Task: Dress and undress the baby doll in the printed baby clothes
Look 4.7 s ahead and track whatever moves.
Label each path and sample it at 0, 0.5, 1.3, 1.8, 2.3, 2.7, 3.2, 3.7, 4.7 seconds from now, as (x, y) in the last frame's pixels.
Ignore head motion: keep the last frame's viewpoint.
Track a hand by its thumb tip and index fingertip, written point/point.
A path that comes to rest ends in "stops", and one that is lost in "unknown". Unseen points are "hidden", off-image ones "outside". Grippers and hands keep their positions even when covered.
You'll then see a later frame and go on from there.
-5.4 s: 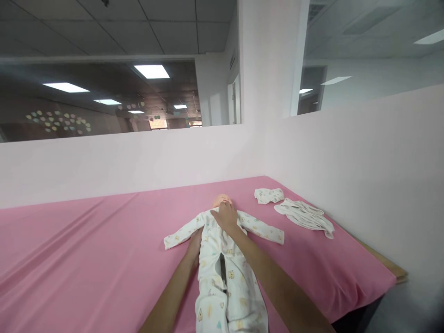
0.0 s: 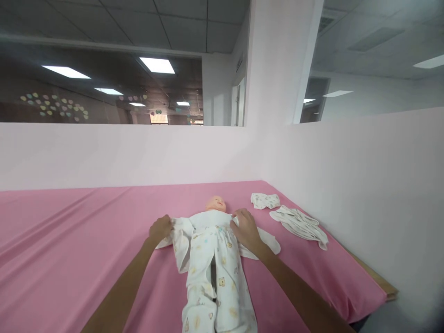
printed baby shirt: (185, 239) (182, 248) (185, 246) (182, 247) (247, 238) (249, 239) (249, 239) (253, 233) (258, 237)
left hand: (173, 221)/(172, 222) (186, 221)/(183, 222) (169, 225)/(169, 229) (170, 219)/(172, 224) (158, 215)/(161, 215) (227, 209)/(228, 210) (234, 223)/(235, 221) (232, 226)/(233, 220) (249, 232)/(245, 220)
right hand: (235, 220)/(233, 217) (188, 225)/(190, 220) (194, 219)/(195, 210) (187, 222)/(192, 213) (257, 220)/(257, 225) (267, 230)/(267, 232) (266, 237)/(263, 235) (285, 228)/(282, 229) (291, 224)/(290, 227)

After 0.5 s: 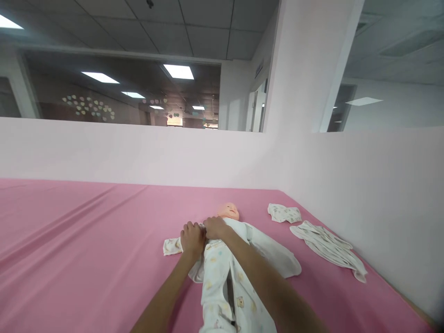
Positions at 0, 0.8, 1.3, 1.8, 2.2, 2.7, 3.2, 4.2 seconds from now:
printed baby shirt: (196, 257) (198, 254) (195, 256) (267, 255) (268, 256) (268, 257) (271, 249) (277, 254)
left hand: (201, 228)/(197, 229) (184, 230)/(183, 234) (185, 224)/(186, 229) (175, 219)/(177, 220) (248, 221)/(248, 222) (252, 236)/(253, 234) (250, 240)/(251, 232) (269, 248)/(263, 234)
right hand: (203, 233)/(205, 228) (210, 227)/(211, 218) (203, 230)/(208, 221) (279, 236)/(277, 242) (289, 248)/(289, 250) (288, 257)/(284, 253) (311, 249)/(306, 250) (318, 245)/(316, 248)

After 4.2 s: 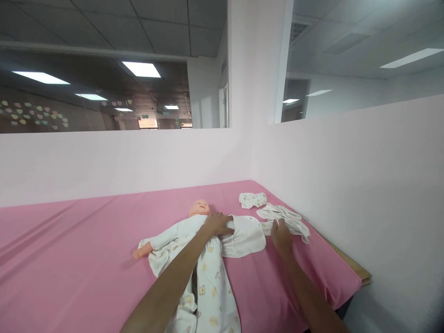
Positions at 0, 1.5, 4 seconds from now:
printed baby shirt: (244, 236) (239, 243) (250, 243)
left hand: (234, 232)/(231, 220) (236, 237)/(239, 234) (179, 242)/(177, 241)
right hand: (274, 220)/(274, 223) (242, 235)/(243, 234) (212, 222)/(208, 226)

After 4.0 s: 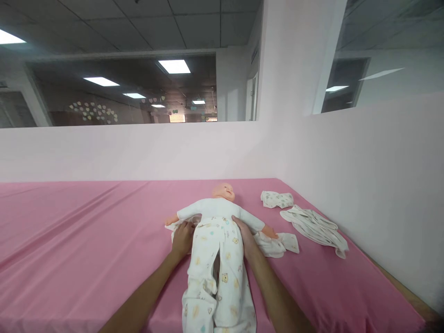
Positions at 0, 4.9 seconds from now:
printed baby shirt: (271, 244) (142, 230)
printed baby pants: (218, 276) (211, 297)
right hand: (232, 216)/(227, 218) (240, 267)/(244, 277)

